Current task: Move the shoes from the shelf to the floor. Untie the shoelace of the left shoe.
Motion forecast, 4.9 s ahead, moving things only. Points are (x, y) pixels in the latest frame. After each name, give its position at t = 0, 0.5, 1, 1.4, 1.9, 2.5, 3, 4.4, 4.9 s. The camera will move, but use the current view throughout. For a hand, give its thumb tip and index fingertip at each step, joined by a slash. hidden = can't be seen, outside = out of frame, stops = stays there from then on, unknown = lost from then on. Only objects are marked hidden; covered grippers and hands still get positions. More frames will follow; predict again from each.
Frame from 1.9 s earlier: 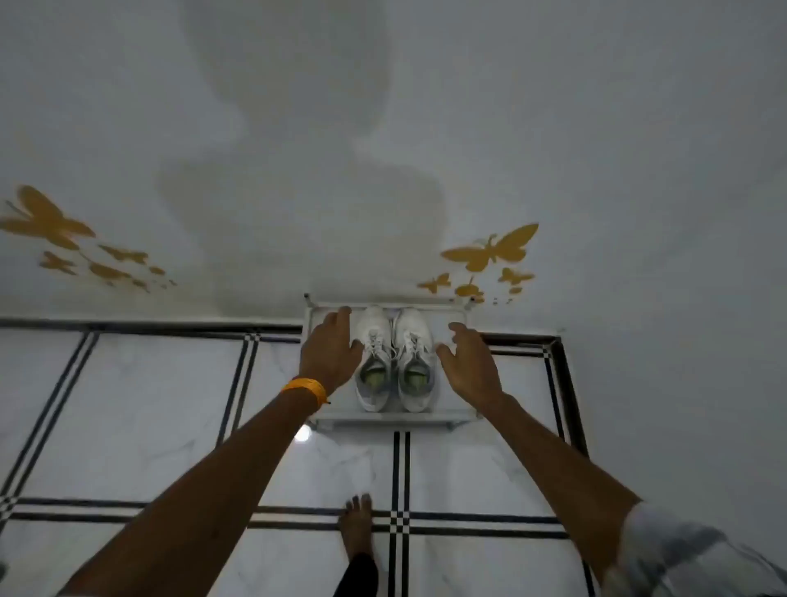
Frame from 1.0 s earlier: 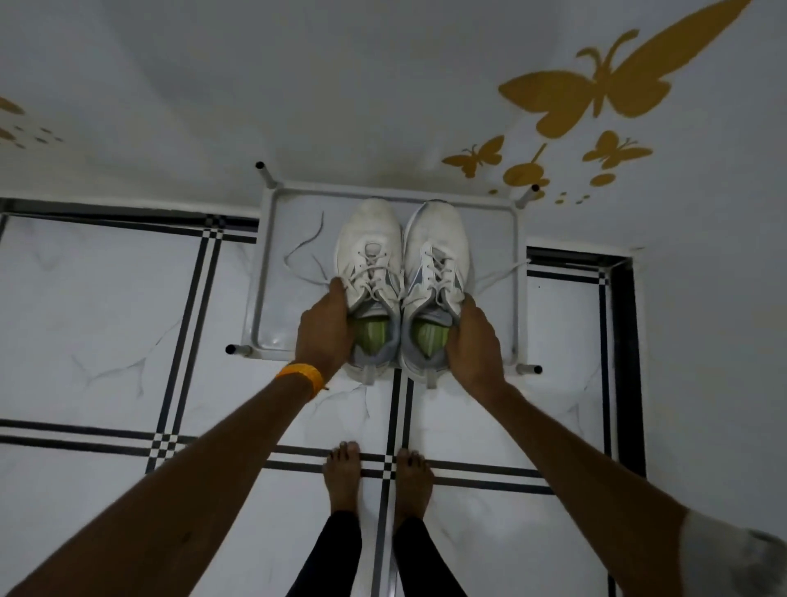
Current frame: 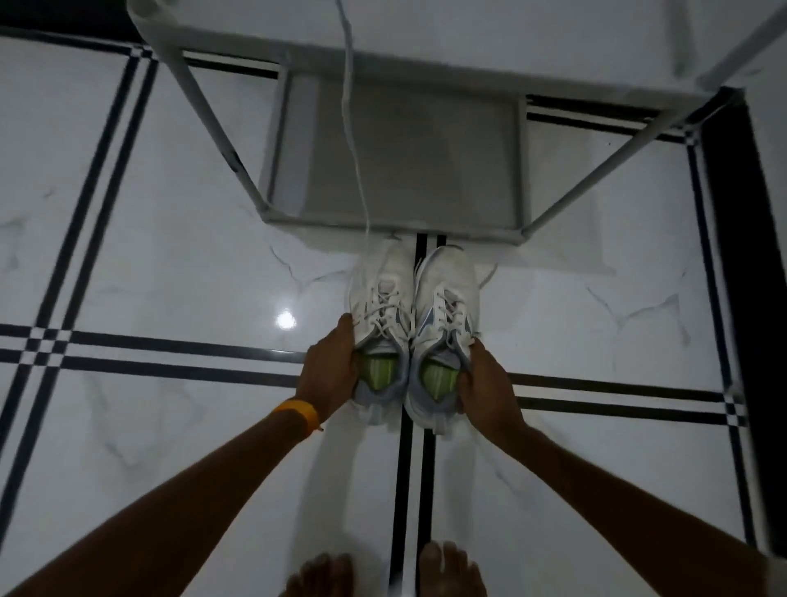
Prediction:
white sneaker with green insole: (381, 327) (381, 347) (378, 352) (379, 351) (379, 368) (377, 409) (377, 419) (379, 404) (380, 363)
left hand: (360, 343)/(356, 322) (359, 327)/(365, 308) (369, 327)/(360, 335) (383, 339)/(359, 342) (354, 316)/(324, 335) (414, 286)/(391, 274) (410, 257)/(399, 284) (394, 255)/(400, 282) (306, 265)/(292, 283)
right hand: (461, 369)/(464, 336) (404, 342)/(397, 327) (408, 332)/(409, 333) (389, 344)/(415, 353) (403, 337)/(424, 355) (381, 245)/(416, 277) (422, 276)/(422, 287) (412, 298)/(413, 296) (556, 286)/(563, 292)

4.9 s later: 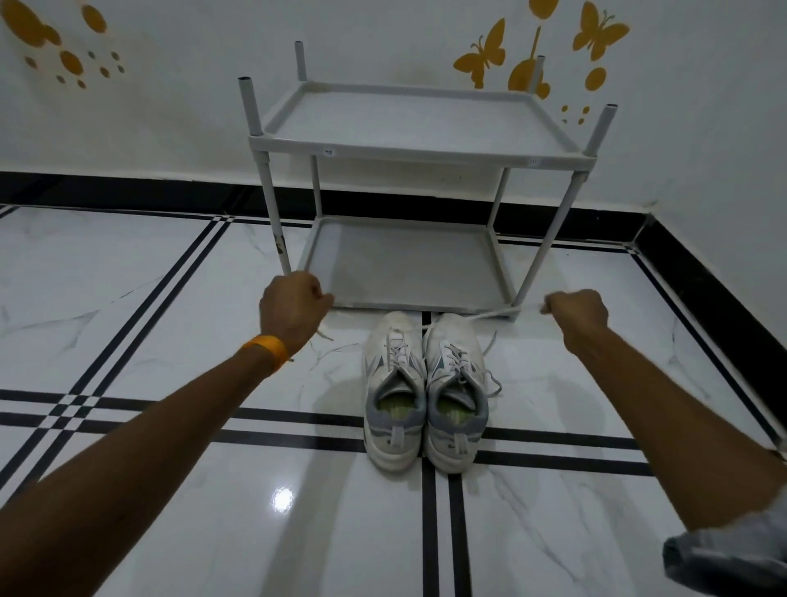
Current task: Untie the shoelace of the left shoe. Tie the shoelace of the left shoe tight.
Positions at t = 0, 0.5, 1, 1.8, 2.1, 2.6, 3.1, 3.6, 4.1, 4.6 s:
left hand: (331, 292)/(317, 307) (376, 368)/(378, 362) (358, 369)/(359, 372) (344, 370)/(343, 376) (375, 333)/(382, 349) (390, 336)/(394, 335) (391, 339)/(387, 338) (401, 346)/(396, 342) (401, 342)/(387, 348) (396, 354)/(396, 349)
right hand: (545, 308)/(552, 313) (432, 355)/(432, 353) (447, 368)/(443, 367) (415, 368)/(428, 379) (400, 335)/(393, 337) (401, 343)/(400, 339) (399, 356)/(394, 344) (393, 362)/(388, 341) (399, 359)/(398, 336) (407, 353)/(400, 352)

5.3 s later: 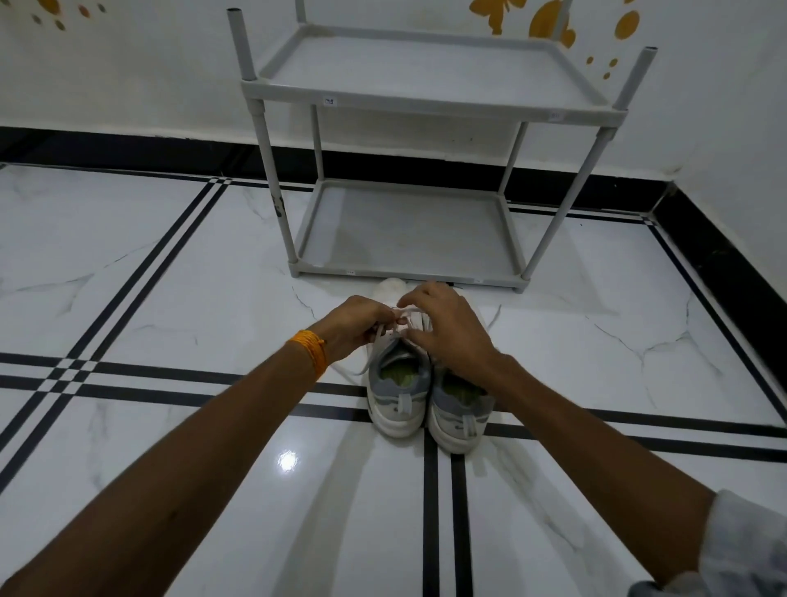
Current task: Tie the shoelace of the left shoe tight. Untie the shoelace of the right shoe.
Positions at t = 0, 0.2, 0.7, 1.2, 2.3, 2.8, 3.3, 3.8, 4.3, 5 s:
white sneaker with green insole: (397, 358) (397, 358) (392, 357) (393, 356) (395, 357) (391, 359) (345, 362) stops
left hand: (399, 314)/(402, 323) (399, 312)/(404, 320) (355, 338)/(362, 330) (333, 345)/(334, 343) (382, 333)/(374, 340) (364, 363)/(378, 337) (324, 372)/(322, 349) (450, 351)/(449, 343) (450, 351)/(441, 360) (442, 363)/(420, 364)
right hand: (402, 324)/(400, 304) (408, 307)/(407, 306) (456, 340)/(463, 345) (463, 344)/(464, 343) (416, 335)/(420, 340) (425, 358)/(422, 358) (361, 352)/(363, 358) (475, 356)/(485, 361) (470, 365)/(496, 370) (449, 365)/(473, 365)

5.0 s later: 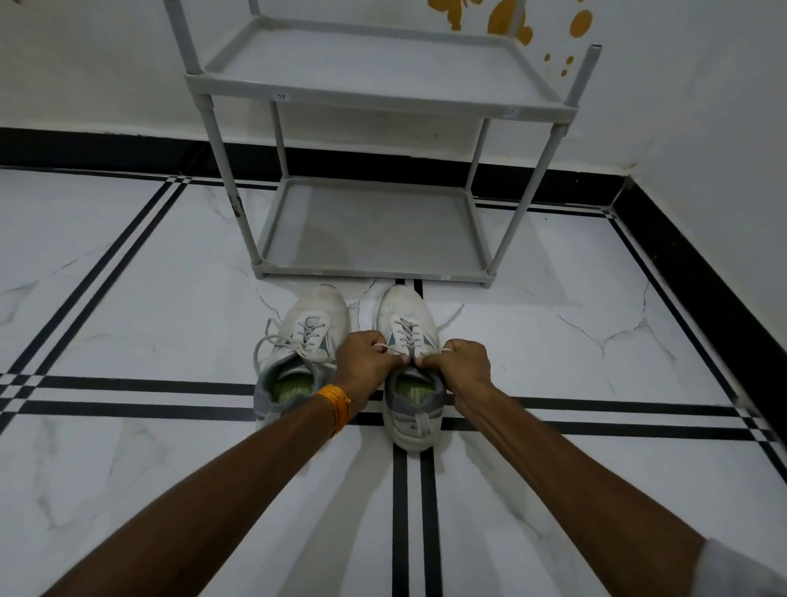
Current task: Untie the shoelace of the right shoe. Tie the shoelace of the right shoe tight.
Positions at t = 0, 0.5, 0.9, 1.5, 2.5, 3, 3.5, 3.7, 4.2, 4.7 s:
white sneaker with green insole: (411, 367) (405, 370) (409, 372) (407, 373) (408, 373) (408, 372) (404, 366) (405, 366) (391, 368) (390, 368)
left hand: (408, 361)/(385, 363) (395, 300)/(376, 302) (433, 320)/(421, 319) (416, 273)/(409, 282) (426, 279)/(408, 288) (407, 262)/(405, 276) (319, 333)/(319, 321) (375, 327)/(377, 319) (376, 345)/(376, 337) (356, 356)/(355, 354)
right hand: (414, 363)/(437, 362) (415, 316)/(441, 328) (406, 256)/(419, 274) (401, 287)/(410, 292) (433, 256)/(431, 253) (410, 277)/(417, 293) (494, 369)/(497, 373) (456, 354)/(456, 340) (416, 353)/(418, 357) (418, 358)/(434, 373)

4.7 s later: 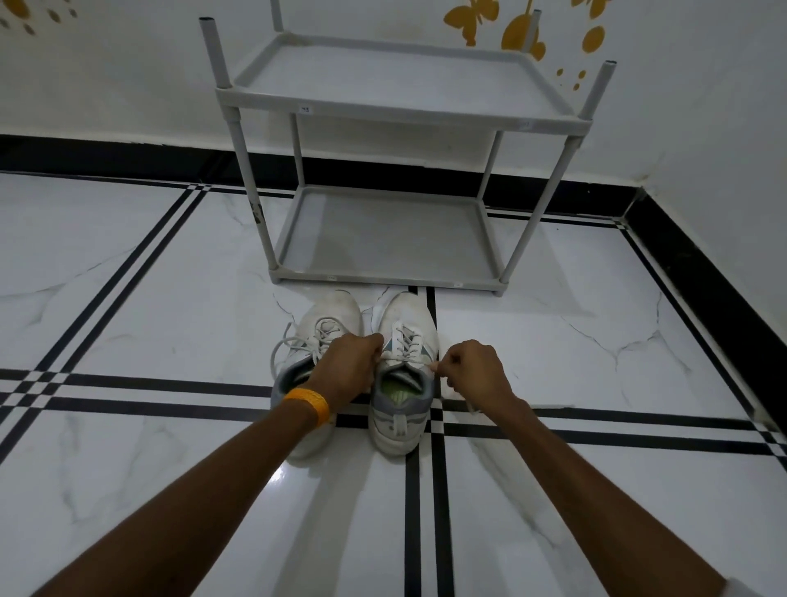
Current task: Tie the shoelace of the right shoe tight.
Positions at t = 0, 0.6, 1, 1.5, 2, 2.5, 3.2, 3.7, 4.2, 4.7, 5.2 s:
left hand: (371, 360)/(370, 358) (393, 321)/(393, 341) (411, 321)/(416, 328) (408, 334)/(387, 324) (414, 334)/(405, 326) (414, 333)/(405, 335) (409, 340)/(411, 342) (409, 333)/(408, 350) (397, 323)/(400, 324) (366, 337)/(368, 338) (359, 336)/(363, 315)
right hand: (431, 364)/(447, 378) (419, 338)/(406, 331) (412, 337)/(410, 332) (412, 342)/(418, 333) (413, 340)/(408, 334) (414, 342)/(424, 331) (422, 340)/(413, 338) (406, 347)/(412, 331) (416, 328)/(421, 330) (447, 352)/(457, 370) (449, 364)/(460, 367)

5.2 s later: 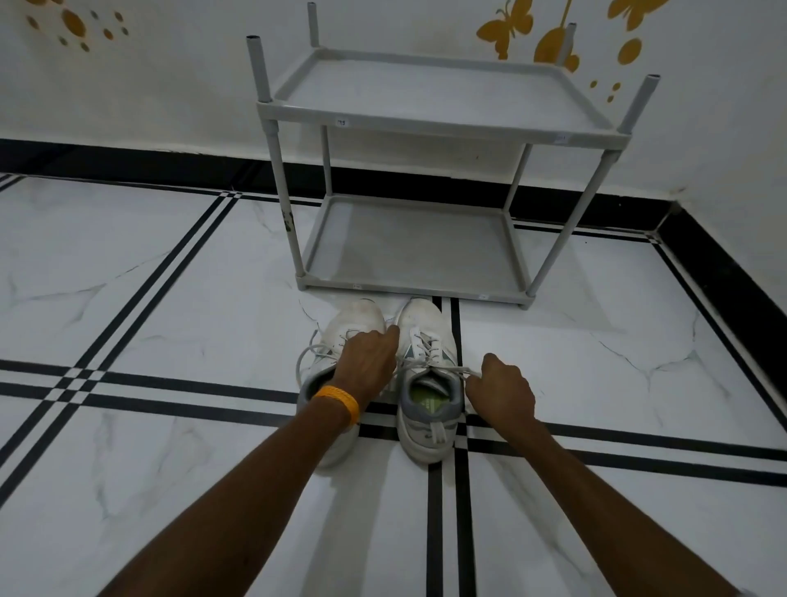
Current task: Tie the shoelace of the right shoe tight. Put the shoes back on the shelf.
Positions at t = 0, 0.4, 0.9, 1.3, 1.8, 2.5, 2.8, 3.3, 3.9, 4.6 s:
white sneaker with green insole: (341, 379) (341, 379) (341, 379) (341, 379) (341, 379) (341, 379) (341, 379) (338, 385) (371, 336) outside
white sneaker with green insole: (428, 380) (428, 379) (428, 379) (430, 381) (427, 380) (420, 380) (421, 384) (419, 384) (437, 346) outside
left hand: (385, 346)/(389, 325) (377, 341)/(372, 343) (369, 345)/(360, 339) (419, 341)/(421, 318) (406, 378)/(413, 370) (395, 374)/(399, 367) (381, 379)/(388, 378) (358, 339)/(353, 314) (347, 344)/(353, 323) outside
right hand: (475, 377)/(486, 382) (490, 384)/(494, 383) (489, 386)/(492, 389) (459, 361)/(467, 348) (454, 376)/(458, 383) (446, 369)/(452, 386) (455, 378)/(458, 393) (430, 377)/(454, 374) (456, 365)/(452, 353) outside

